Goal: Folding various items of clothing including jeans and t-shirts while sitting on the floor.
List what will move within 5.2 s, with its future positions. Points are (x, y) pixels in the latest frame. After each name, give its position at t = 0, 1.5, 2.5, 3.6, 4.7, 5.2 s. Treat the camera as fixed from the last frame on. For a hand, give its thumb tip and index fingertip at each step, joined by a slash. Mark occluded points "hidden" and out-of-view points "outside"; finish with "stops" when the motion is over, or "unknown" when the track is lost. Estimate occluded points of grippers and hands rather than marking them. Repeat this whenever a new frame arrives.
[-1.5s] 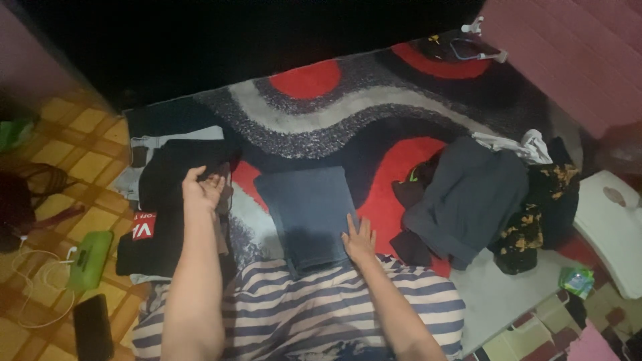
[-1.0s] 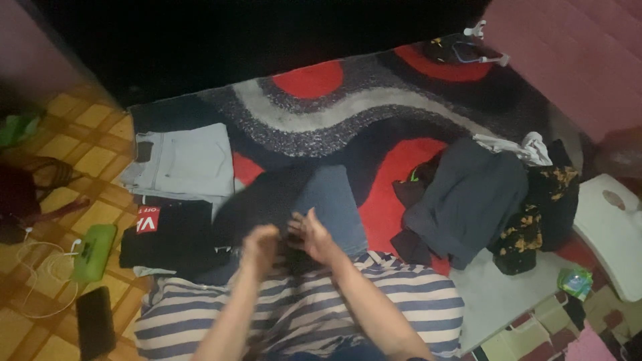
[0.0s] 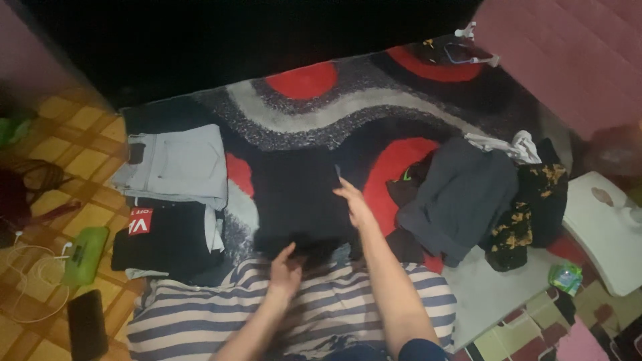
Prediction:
folded black pants: (297, 204) (311, 215) (308, 219) (302, 215) stops
left hand: (295, 261)/(292, 244) (291, 224)/(286, 232) (283, 207)/(274, 203) (300, 231)/(282, 208) (265, 224)/(259, 219) (231, 204)/(229, 205)
right hand: (336, 194)/(332, 181) (346, 223)/(351, 207) (337, 212)/(337, 213) (318, 220)/(323, 197) (311, 212)/(334, 186) (301, 232)/(305, 209)

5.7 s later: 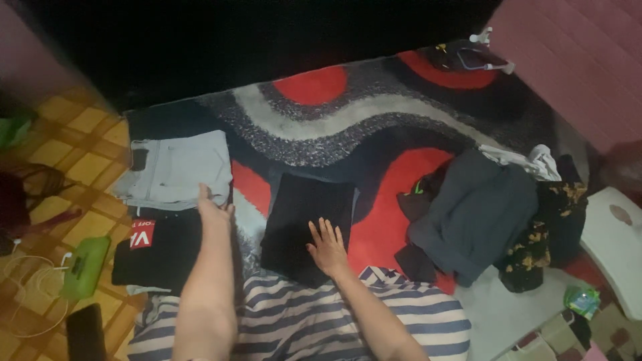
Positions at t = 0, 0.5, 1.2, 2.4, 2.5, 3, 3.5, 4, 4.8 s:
light blue denim shorts: (178, 170) (177, 167) (216, 121) (303, 232) (303, 231) (304, 231) (309, 235) (321, 248) (325, 243)
left hand: (201, 184)/(209, 183) (208, 179)/(208, 183) (204, 149)/(208, 136) (263, 242)/(256, 233) (260, 242)/(253, 235) (265, 243)/(254, 226) (297, 238)/(300, 237) (311, 220)/(312, 227) (256, 187)/(262, 186)
right hand: (308, 245)/(312, 221) (309, 243)/(313, 219) (307, 244)/(311, 220) (337, 229)/(345, 211) (336, 227)/(342, 211) (332, 221)/(332, 214) (310, 216)/(328, 196) (322, 233)/(330, 214) (388, 212)/(384, 203)

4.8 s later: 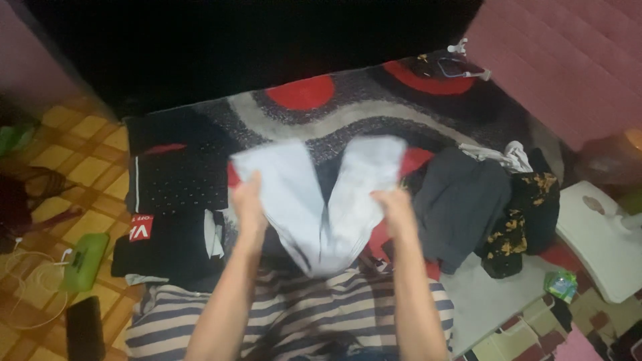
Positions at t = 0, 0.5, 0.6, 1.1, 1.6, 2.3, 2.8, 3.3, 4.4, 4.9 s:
light blue denim shorts: (319, 216) (302, 217) (302, 217) (302, 217) (301, 211) (302, 213) (306, 214) (305, 211) stops
left hand: (256, 174)/(261, 173) (228, 232)/(224, 232) (227, 238)/(219, 232) (232, 243)/(220, 233) (226, 241)/(218, 234) (281, 248)/(281, 238) (287, 266)/(285, 254) (245, 243)/(251, 253) (227, 240)/(229, 236) (217, 234)/(221, 226)
right hand: (378, 196)/(375, 189) (375, 229)/(372, 225) (370, 237)/(386, 226) (313, 274)/(306, 236) (311, 242)/(316, 242) (311, 250)/(312, 249) (317, 262)/(316, 253) (308, 230)/(311, 229) (289, 251)/(302, 221) (274, 252)/(296, 220)

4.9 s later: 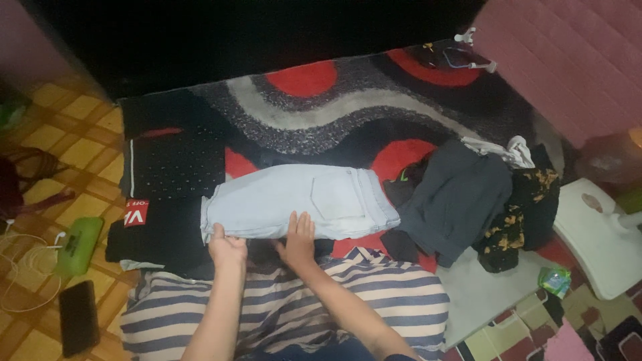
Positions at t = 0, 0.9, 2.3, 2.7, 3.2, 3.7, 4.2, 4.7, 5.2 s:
light blue denim shorts: (300, 202) (358, 188) (354, 201) (345, 207) (294, 204) stops
left hand: (216, 224)/(220, 216) (308, 193)/(307, 182) (340, 224)/(333, 220) (310, 202)/(318, 198) (271, 239)/(269, 224) (275, 231)/(275, 226) (251, 225)/(249, 228) (235, 224)/(242, 224) (260, 231)/(240, 217)
right hand: (274, 243)/(296, 211) (341, 217)/(339, 212) (374, 216)/(372, 212) (370, 216)/(386, 197) (326, 203)/(335, 190) (331, 217)/(341, 199) (337, 208)/(336, 199) (335, 214)/(338, 205) (331, 211)/(339, 204)

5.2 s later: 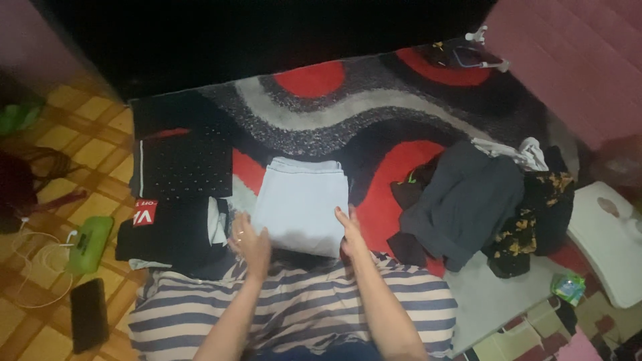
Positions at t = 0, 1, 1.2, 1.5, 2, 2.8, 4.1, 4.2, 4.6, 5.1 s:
black dotted shorts: (184, 165) (184, 165) (184, 165) (184, 165) (184, 165) (184, 165) (184, 165) (184, 165) (184, 165) (198, 160)
left hand: (265, 229)/(247, 215) (263, 206)/(276, 206) (256, 202)/(269, 205) (253, 212)/(253, 213) (264, 206)/(261, 204) (297, 220)/(295, 197) (280, 214)/(264, 220) (278, 214)/(264, 220) (235, 200)/(239, 207) (222, 179)/(226, 189)
right hand: (337, 210)/(345, 203) (359, 215)/(354, 206) (350, 218)/(345, 207) (341, 218)/(340, 210) (333, 217)/(339, 207) (298, 222)/(299, 200) (320, 208)/(324, 187) (325, 205)/(330, 184) (296, 234)/(301, 209) (300, 234)/(306, 211)

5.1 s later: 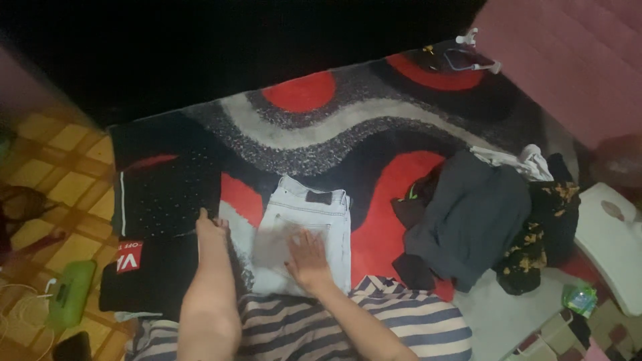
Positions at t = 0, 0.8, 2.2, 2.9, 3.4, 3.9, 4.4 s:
black dotted shorts: (169, 196) (258, 229) (299, 262) (298, 267) (303, 271) (309, 278) (311, 265)
left hand: (203, 206)/(208, 216) (268, 263)/(271, 265) (258, 259)/(259, 251) (246, 252)/(266, 250) (272, 258)/(285, 244) (297, 262)/(303, 246) (301, 254)/(298, 236)
right hand: (287, 263)/(292, 237) (315, 228)/(305, 224) (272, 260)/(278, 233) (262, 286)/(281, 239) (312, 241)/(306, 230) (301, 259)/(318, 220) (325, 253)/(328, 223)

